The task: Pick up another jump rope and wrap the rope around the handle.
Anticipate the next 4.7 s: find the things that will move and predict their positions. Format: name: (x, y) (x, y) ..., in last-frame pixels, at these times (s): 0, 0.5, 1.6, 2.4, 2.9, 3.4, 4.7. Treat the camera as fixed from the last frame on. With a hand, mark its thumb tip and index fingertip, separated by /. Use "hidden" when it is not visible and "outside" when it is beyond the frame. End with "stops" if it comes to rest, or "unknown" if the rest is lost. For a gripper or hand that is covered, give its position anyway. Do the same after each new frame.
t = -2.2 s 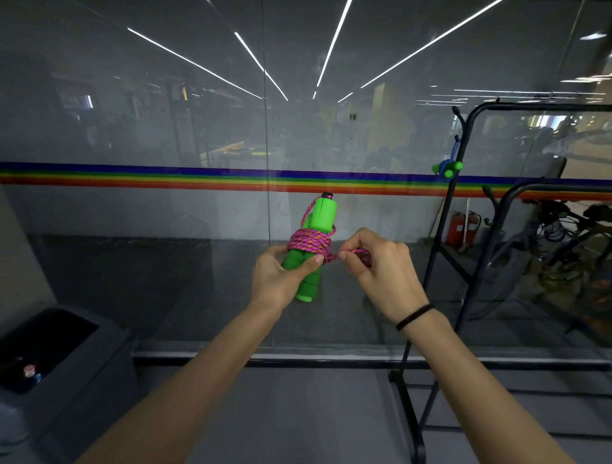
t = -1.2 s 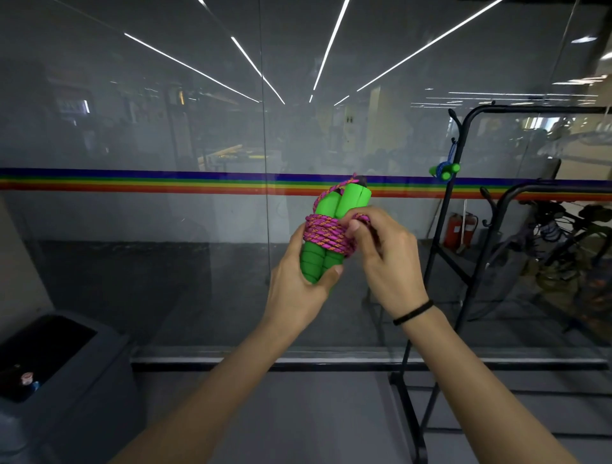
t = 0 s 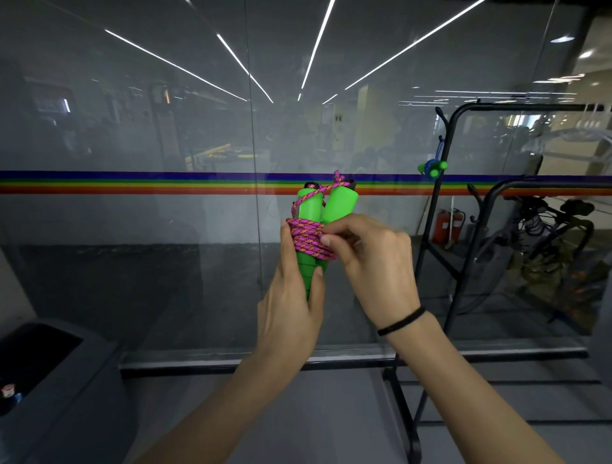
jump rope with green handles and pink multicolored cord: (312, 238) (311, 244) (306, 251) (313, 246) (319, 262) (308, 263) (306, 311)
left hand: (320, 266)/(284, 214) (320, 273)/(290, 220) (306, 281)/(290, 222) (313, 266)/(296, 216) (317, 278)/(309, 240) (324, 280)/(315, 268) (327, 270)/(325, 262)
right hand: (324, 233)/(323, 231) (316, 245)/(321, 232) (317, 250)/(327, 245) (336, 227)/(339, 218) (324, 259)/(334, 252) (321, 237)/(326, 233) (316, 247)/(324, 245)

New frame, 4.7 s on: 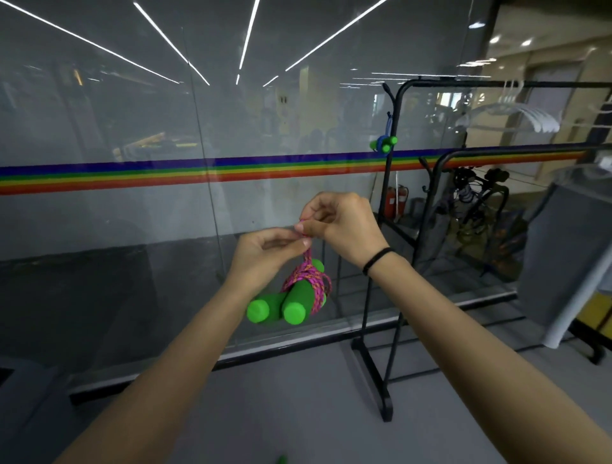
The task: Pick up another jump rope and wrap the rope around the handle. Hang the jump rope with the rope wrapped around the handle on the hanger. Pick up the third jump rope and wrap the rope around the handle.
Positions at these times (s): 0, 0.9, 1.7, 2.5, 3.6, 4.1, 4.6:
jump rope with green handles and pink multicolored cord: (303, 288) (344, 182) (364, 117) (387, 127) (382, 122) stops
left hand: (308, 247)/(305, 239) (344, 169)/(344, 168) (367, 94)/(368, 94) (388, 104)/(390, 103) (275, 177)/(278, 177) (205, 353)/(209, 347) outside
right hand: (296, 225)/(303, 222) (347, 163)/(350, 162) (370, 90)/(371, 92) (395, 98)/(396, 98) (287, 169)/(290, 176) (217, 341)/(218, 345) outside

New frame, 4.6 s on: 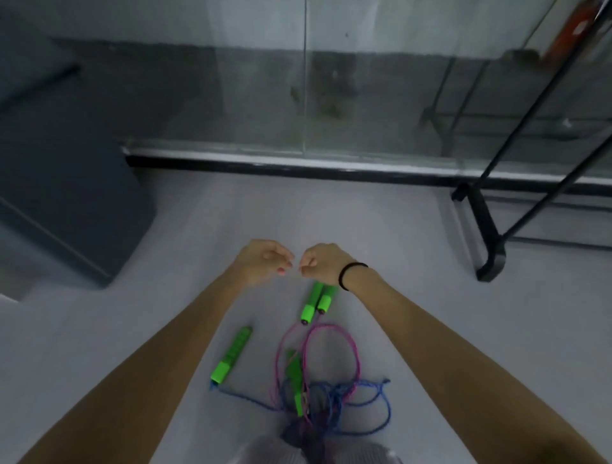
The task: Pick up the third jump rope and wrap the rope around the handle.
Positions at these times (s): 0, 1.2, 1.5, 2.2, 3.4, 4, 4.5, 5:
jump rope with green handles and pink-and-white cord: (318, 302) (318, 299) (317, 298) (308, 270) hidden hidden hidden hidden
left hand: (280, 264)/(290, 257) (281, 312)/(288, 307) (282, 312)/(285, 309) (290, 287)/(296, 286) unknown
right hand: (302, 271)/(302, 270) (311, 303)/(317, 288) (304, 302)/(322, 292) (294, 280)/(311, 263) unknown

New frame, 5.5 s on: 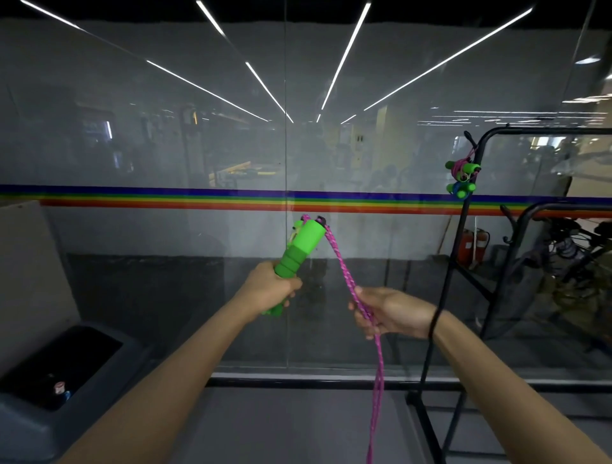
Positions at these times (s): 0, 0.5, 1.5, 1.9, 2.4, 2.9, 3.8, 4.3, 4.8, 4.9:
jump rope with green handles and pink-and-white cord: (294, 256) (324, 313) (314, 301) (322, 280) (314, 281) (322, 292) (322, 314) (323, 256) (311, 279) (313, 295)
left hand: (298, 284)/(295, 285) (299, 320)/(316, 306) (283, 310)/(298, 296) (324, 316)/(313, 309) (300, 301)/(306, 270) (321, 326)/(325, 305) (304, 318)/(328, 291) (327, 290)/(315, 261) (296, 299)/(300, 263) (294, 309)/(308, 275)
right hand: (350, 291)/(349, 314) (314, 273)/(327, 283) (320, 300)/(328, 301) (331, 274)/(332, 279) (314, 306)/(324, 314) (332, 272)/(331, 276) (324, 306)/(334, 302) (333, 274)/(339, 295) (320, 300)/(330, 311) (315, 299)/(330, 302)

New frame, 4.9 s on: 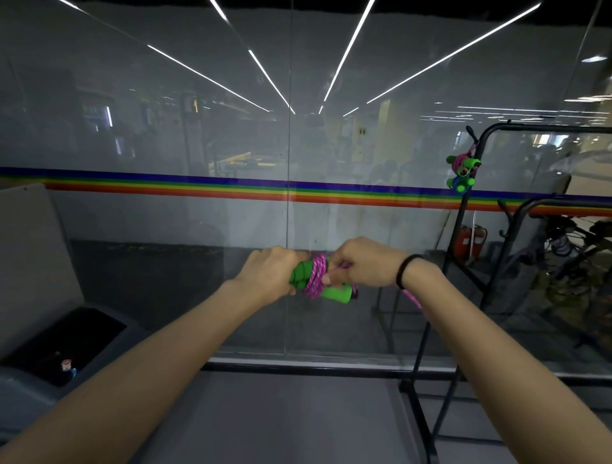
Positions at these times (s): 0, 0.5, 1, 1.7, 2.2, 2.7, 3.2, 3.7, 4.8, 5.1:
jump rope with green handles and pink-and-white cord: (316, 276) (326, 254) (298, 257) (322, 255) (318, 293) (333, 297) (340, 297) (320, 275) (318, 245) (317, 239)
left hand: (297, 289)/(311, 258) (324, 288)/(330, 264) (294, 281)/(278, 254) (327, 286)/(326, 264) (305, 296)/(308, 278) (324, 318)/(318, 297) (318, 280)/(336, 293) (336, 302)/(342, 299) (344, 272)/(319, 248) (348, 280)/(320, 244)
right hand: (319, 278)/(332, 283) (325, 257)/(340, 271) (319, 283)/(327, 303) (333, 262)/(340, 274) (316, 313)/(323, 312) (318, 284)/(329, 276) (320, 270)/(329, 266) (326, 264)/(334, 259) (322, 251)/(329, 249) (339, 239)/(328, 224)

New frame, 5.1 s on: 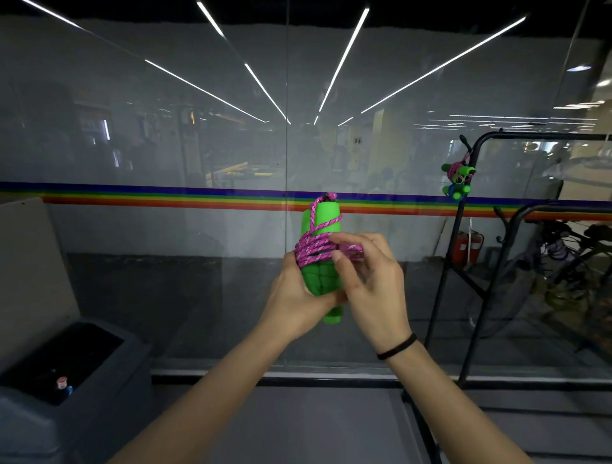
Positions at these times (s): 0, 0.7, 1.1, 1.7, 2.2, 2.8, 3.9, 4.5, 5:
jump rope with green handles and pink-and-white cord: (318, 251) (316, 248) (317, 249) (317, 260) (315, 271) stops
left hand: (351, 291)/(321, 256) (334, 290)/(311, 239) (328, 290)/(293, 226) (325, 302)/(294, 235) (319, 308)/(291, 244) (310, 303)/(290, 242) (314, 310)/(298, 250) (316, 310)/(299, 250) (313, 303)/(300, 242)
right hand: (341, 251)/(330, 236) (323, 270)/(321, 260) (327, 254)/(334, 259) (324, 262)/(323, 261) (328, 278)/(325, 281) (318, 285)/(325, 277) (325, 280)/(327, 277) (324, 284)/(323, 282) (325, 275)/(322, 268)

